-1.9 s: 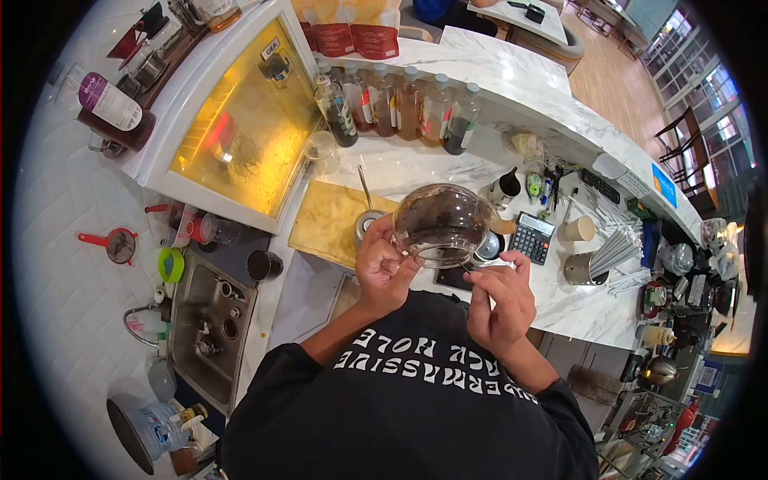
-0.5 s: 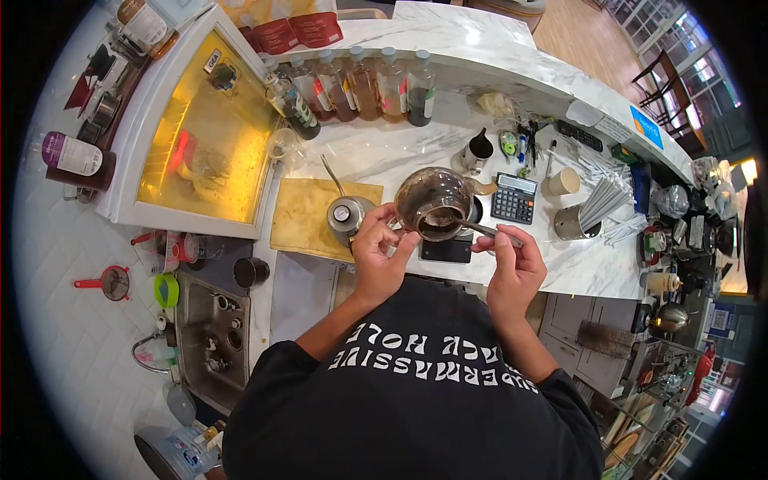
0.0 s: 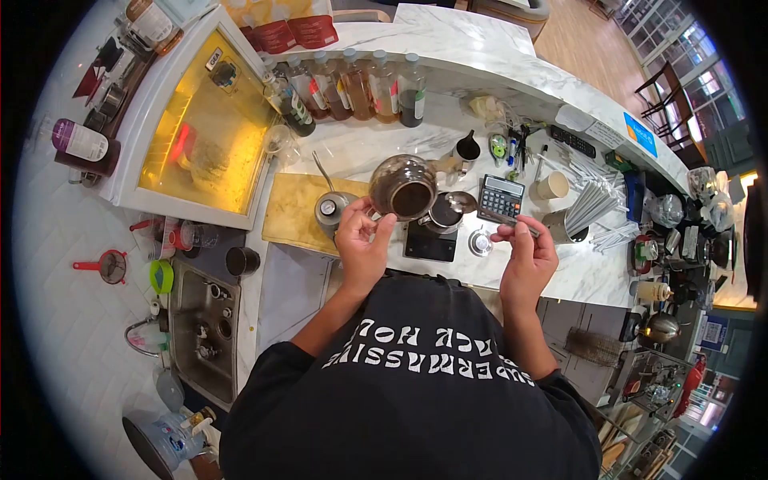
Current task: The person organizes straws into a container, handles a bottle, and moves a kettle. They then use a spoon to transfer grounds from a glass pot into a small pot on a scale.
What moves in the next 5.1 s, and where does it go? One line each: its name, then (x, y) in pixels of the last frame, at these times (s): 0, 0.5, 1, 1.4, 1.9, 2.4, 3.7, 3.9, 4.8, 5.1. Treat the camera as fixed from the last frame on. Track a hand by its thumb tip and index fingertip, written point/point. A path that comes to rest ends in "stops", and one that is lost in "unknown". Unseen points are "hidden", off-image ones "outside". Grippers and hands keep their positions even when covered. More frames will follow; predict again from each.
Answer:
glass teapot with coffee grounds: (403, 187) (398, 199) (425, 195) (434, 202) (433, 199) (420, 192) (431, 195) (430, 195) (443, 195) (433, 193)
metal spoon: (490, 212) (471, 210) (481, 229) (476, 229) (470, 228) (467, 206) (464, 229) stops
left hand: (391, 215)/(376, 227) (386, 226)/(374, 240) (413, 227)/(394, 240) (422, 233)/(402, 246) (420, 233)/(404, 244) (411, 221)/(399, 235) (417, 223)/(398, 235) (416, 226)/(399, 236) (428, 226)/(411, 235) (422, 225)/(405, 234)
right hand: (520, 222)/(516, 214) (485, 221)/(485, 215) (504, 244)/(507, 233) (487, 246)/(490, 232) (485, 240)/(479, 233) (494, 207)/(485, 201) (475, 240)/(475, 229) (473, 241)/(473, 230) (480, 240)/(480, 233) (481, 235)/(482, 229)

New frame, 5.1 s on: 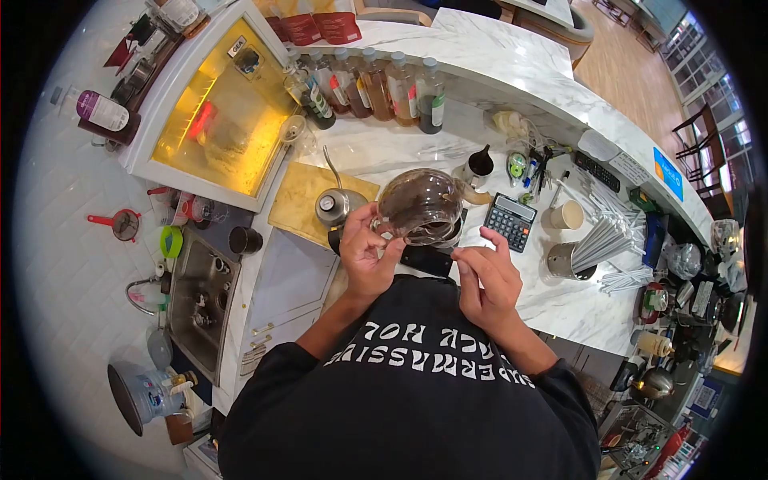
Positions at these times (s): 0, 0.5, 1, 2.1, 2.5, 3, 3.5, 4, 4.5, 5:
glass teapot with coffee grounds: (420, 205) (422, 206) (420, 200) (417, 200) (405, 219) (378, 233) (376, 226) (381, 192) (387, 179) (397, 198)
metal spoon: (442, 250) (442, 241) (457, 219) (457, 238) (431, 254) (393, 271) (396, 257) (427, 236) (461, 223) (409, 234)
left hand: (403, 236)/(384, 242) (405, 237)/(387, 244) (407, 226)/(391, 236) (399, 226)/(385, 237) (388, 249)/(370, 257) (362, 264)/(347, 272) (359, 256)/(344, 262) (366, 218)/(351, 224) (371, 202)/(357, 209) (373, 220)/(356, 223)
right hand: (458, 258)/(458, 251) (460, 250)/(455, 240) (481, 217)/(463, 212) (480, 261)/(478, 247) (442, 277)/(435, 262) (412, 286)/(405, 276) (417, 258)/(401, 250) (461, 248)/(447, 238) (476, 255)/(472, 245) (426, 256)/(423, 240)

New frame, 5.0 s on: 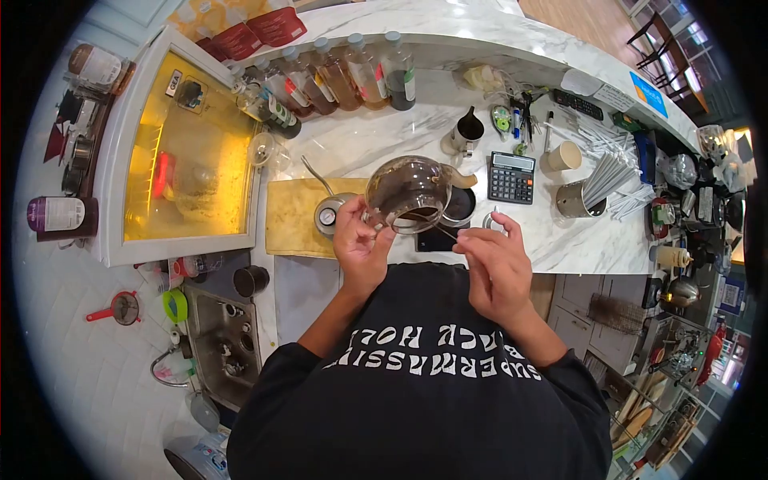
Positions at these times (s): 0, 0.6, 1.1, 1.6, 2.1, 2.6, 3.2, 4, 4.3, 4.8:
glass teapot with coffee grounds: (409, 193) (387, 218) (393, 218) (405, 216) (409, 211) (407, 192) (398, 187) (415, 214) (410, 221) (397, 234)
metal spoon: (445, 233) (412, 259) (424, 262) (436, 261) (438, 247) (462, 227) (490, 213) (436, 253) (433, 262) (423, 274)
left hand: (392, 225)/(373, 233) (376, 253)/(357, 263) (380, 254)/(359, 263) (390, 250)/(369, 259) (397, 245)/(376, 254) (394, 223)/(379, 234) (385, 215)/(371, 227) (398, 246)/(380, 253) (394, 253)/(376, 260) (383, 267)/(365, 276)
right hand: (468, 249)/(464, 237) (431, 273)/(418, 262) (444, 277)/(431, 266) (455, 278)/(447, 267) (459, 251)/(446, 242) (490, 235)/(476, 225) (508, 230)/(503, 220) (458, 275)/(448, 261) (456, 282)/(445, 267) (445, 293)/(432, 281)

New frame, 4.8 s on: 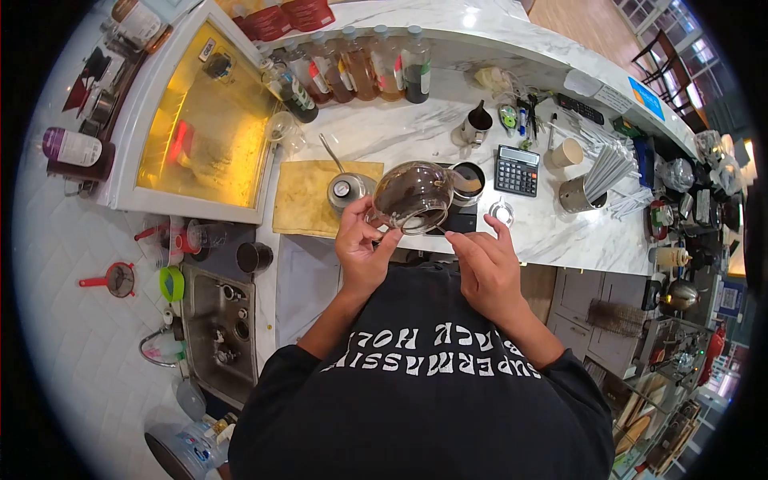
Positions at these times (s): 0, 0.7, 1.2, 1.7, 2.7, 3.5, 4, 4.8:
glass teapot with coffee grounds: (414, 196) (409, 200) (435, 185) (424, 166) (447, 179) (468, 172) (471, 166) (438, 162)
metal spoon: (439, 228) (435, 229) (464, 208) (482, 184) (501, 199) (506, 196) (510, 193) (511, 174)
left hand: (399, 227)/(380, 236) (398, 232)/(381, 241) (423, 214)/(405, 224) (419, 196)/(404, 208) (441, 210)/(428, 221) (462, 207)/(449, 216) (464, 199)/(452, 205) (436, 191)/(427, 203)
right hand: (460, 251)/(449, 232) (459, 250)/(449, 233) (486, 208)/(470, 204) (515, 185)/(500, 180) (522, 219)/(520, 201) (523, 217)/(521, 197) (526, 204)/(517, 193) (536, 178)/(524, 173)

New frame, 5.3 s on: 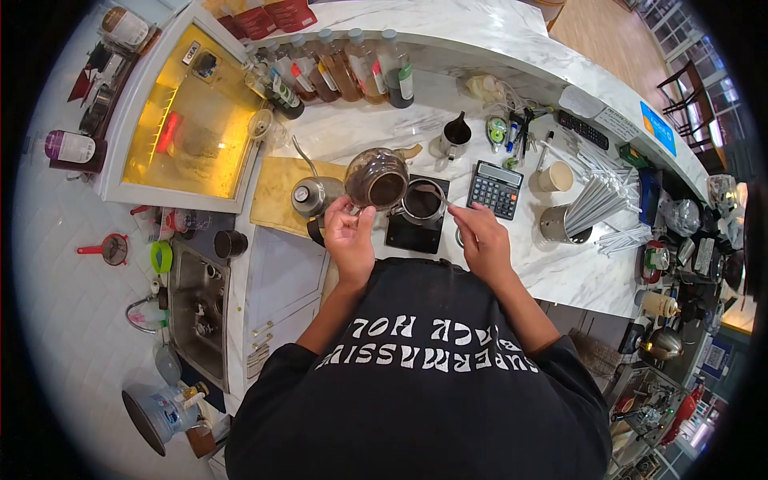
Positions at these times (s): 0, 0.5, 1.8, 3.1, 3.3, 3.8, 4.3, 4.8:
glass teapot with coffee grounds: (377, 179) (390, 181) (397, 183) (406, 188) (405, 188) (400, 185) (372, 178) (367, 178)
metal spoon: (443, 200) (430, 214) (429, 217) (425, 221) (421, 220) (436, 207) (457, 203) (455, 196)
left hand: (370, 207)/(360, 220) (378, 214)/(365, 224) (384, 218)/(368, 226) (392, 221)/(375, 227) (392, 221)/(375, 227) (389, 214)/(375, 223) (367, 207)/(355, 218) (363, 206)/(352, 220)
right hand: (462, 215)/(456, 204) (456, 237)/(452, 222) (451, 239)/(443, 221) (445, 244)/(437, 227) (441, 242)/(436, 224) (461, 211)/(445, 203) (488, 209)/(474, 202) (470, 217)/(463, 204)

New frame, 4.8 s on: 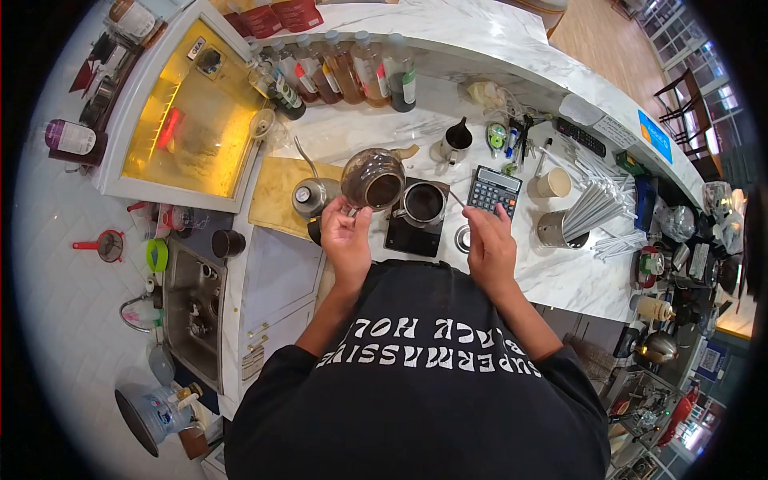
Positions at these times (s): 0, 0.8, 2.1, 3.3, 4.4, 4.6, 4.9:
glass teapot with coffee grounds: (373, 179) (402, 155) (407, 134) (401, 138) stops
metal spoon: (457, 199) (432, 182) (414, 122) stops
thin black stirrer: (463, 121) hidden (457, 129) (447, 207) (442, 206) (432, 207) (430, 202)
left hand: (366, 208)/(355, 222) (385, 179)/(374, 196) (393, 148)/(388, 155) (403, 219)/(396, 206) (403, 210)/(396, 213) stops
right hand: (472, 220)/(466, 207) (442, 202)/(449, 167) (461, 123)/(462, 120) (458, 217)/(457, 210) (446, 218)/(446, 208) (437, 220)/(438, 210) (436, 214)/(436, 204)

